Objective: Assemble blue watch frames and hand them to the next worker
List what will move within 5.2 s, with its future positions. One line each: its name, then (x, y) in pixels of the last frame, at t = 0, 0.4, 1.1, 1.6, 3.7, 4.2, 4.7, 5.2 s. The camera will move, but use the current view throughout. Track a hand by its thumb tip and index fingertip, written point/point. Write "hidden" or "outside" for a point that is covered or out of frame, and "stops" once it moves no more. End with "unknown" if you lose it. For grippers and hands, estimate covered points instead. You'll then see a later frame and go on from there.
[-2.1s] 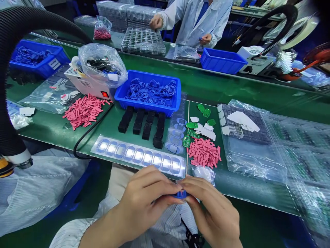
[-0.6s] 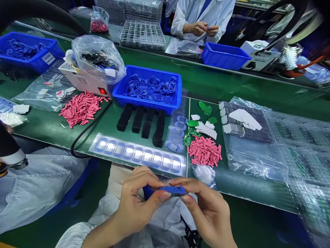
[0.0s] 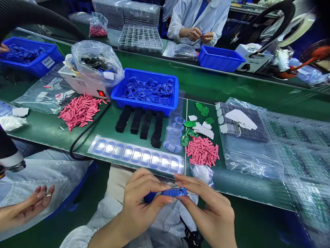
blue watch frame with white backing: (174, 192) (178, 194) (183, 192) (182, 208) (170, 177) (172, 181) (156, 178) (154, 181)
left hand: (175, 199)/(172, 191) (173, 199)/(178, 187) (173, 201)/(165, 162) (176, 195)/(183, 175) (158, 173)/(165, 160) (161, 176)/(170, 164) (146, 173)/(155, 164) (144, 176)/(154, 169)
right hand: (179, 192)/(177, 188) (188, 193)/(182, 186) (187, 184)/(180, 178) (180, 197)/(176, 189) unknown

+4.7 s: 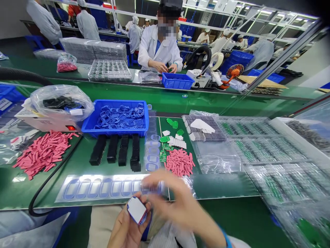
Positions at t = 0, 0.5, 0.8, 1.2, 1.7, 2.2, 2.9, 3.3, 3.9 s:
blue watch frame with white backing: (137, 210) (136, 215) (142, 203) (147, 199) (146, 201) (148, 209) (150, 215) (149, 217) (147, 214)
green circuit board: (163, 158) (162, 156) (159, 166) (156, 190) (153, 188) (169, 188) (153, 215) (152, 216) (148, 217)
left hand: (127, 207)/(134, 194) (125, 213)/(134, 200) (133, 198)/(143, 186) (140, 195)/(147, 185) (138, 197)/(144, 186) (139, 211)/(147, 193) (148, 226)/(144, 203) (148, 226)/(146, 205) (149, 226)/(144, 202)
right hand: (149, 195)/(147, 177) (162, 162)/(160, 152) (159, 175)/(157, 155) (166, 196)/(148, 179) (160, 194)/(151, 180) (171, 196)/(168, 178) (162, 218)/(152, 204) (160, 220)/(148, 207) (170, 225)/(146, 214)

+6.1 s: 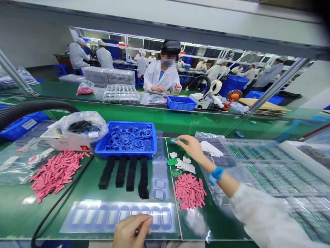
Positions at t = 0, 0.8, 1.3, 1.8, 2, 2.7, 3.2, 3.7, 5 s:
left hand: (148, 218)/(152, 222) (148, 220)/(153, 225) (148, 222)/(153, 226) outside outside outside outside outside outside
right hand: (177, 140)/(178, 138) (169, 168)/(170, 167) (147, 195)/(154, 198) outside outside outside outside outside outside

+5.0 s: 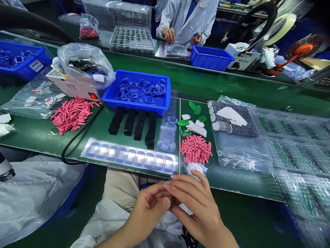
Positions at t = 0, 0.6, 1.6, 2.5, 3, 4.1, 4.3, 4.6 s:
dark glass watch screen: (171, 201) (173, 208) (178, 211) (167, 184) hidden (192, 157) (197, 156) (206, 156)
blue watch frame: hidden hidden hidden hidden hidden hidden (149, 92) (173, 154)
left hand: (171, 199)/(181, 188) (174, 221)/(183, 196) (185, 226)/(186, 196) (172, 194)/(170, 174) unknown
right hand: (172, 203)/(166, 190) (186, 201)/(185, 207) (186, 200)/(184, 206) (195, 179)/(192, 174) (187, 233)/(170, 201) (192, 160)/(194, 153) (195, 158)/(196, 152) (204, 161)/(206, 152)

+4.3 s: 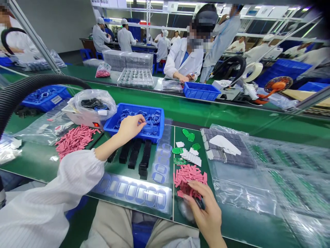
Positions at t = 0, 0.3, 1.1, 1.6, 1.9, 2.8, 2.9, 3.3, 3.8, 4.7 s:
dark glass watch screen: (189, 191) (198, 191) (168, 238) (155, 241) (154, 240) (135, 216) (135, 218) (141, 227) outside outside
blue watch frame: (145, 124) (163, 188) (153, 236) (154, 241) (154, 240) (135, 216) (135, 218) (141, 227) outside outside
white backlight sheet: hidden hidden hidden hidden hidden hidden (188, 152) (167, 194) hidden hidden
left hand: (148, 124)/(147, 124) (159, 184)/(163, 183) (143, 233)/(159, 233) (140, 236)/(163, 211) (139, 229)/(160, 207) (127, 214)/(139, 205) (127, 216)/(139, 208) (131, 220)/(153, 214) outside outside
right hand: (187, 193)/(188, 186) (196, 197)/(198, 187) outside/(173, 229) outside/(162, 227) outside/(161, 227) (181, 154)/(186, 149) (181, 153)/(186, 149) (172, 198)/(169, 178) (163, 243)/(151, 225) outside

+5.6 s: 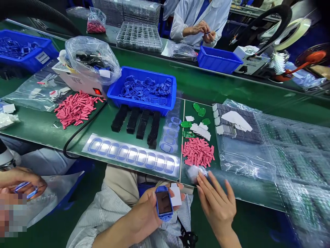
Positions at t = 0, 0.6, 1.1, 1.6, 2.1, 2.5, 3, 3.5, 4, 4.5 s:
dark glass watch screen: (164, 203) (104, 217) outside (39, 184) outside (21, 191) (76, 197) (146, 198) (160, 200) hidden
blue watch frame: (164, 203) (104, 218) outside (39, 185) outside (21, 191) (76, 197) (146, 198) (160, 200) (163, 199)
white backlight sheet: (176, 194) (142, 193) (28, 181) (58, 172) (20, 181) (30, 195) (91, 224) (186, 187) (203, 209) (171, 201)
left hand: (155, 190)/(172, 192) (83, 220)/(120, 207) outside (37, 181)/(44, 176) outside (22, 191)/(26, 183) (69, 191)/(85, 183) (131, 193)/(153, 181) (150, 203)/(161, 181) (161, 208)/(165, 184)
right hand: (200, 187)/(196, 182) (145, 190)/(134, 184) (31, 179)/(23, 184) (56, 172)/(52, 173) (22, 179)/(12, 184) (27, 194)/(25, 198) (93, 235)/(92, 209) (193, 188)/(174, 181) (212, 220)/(199, 196) (177, 211)/(171, 205)

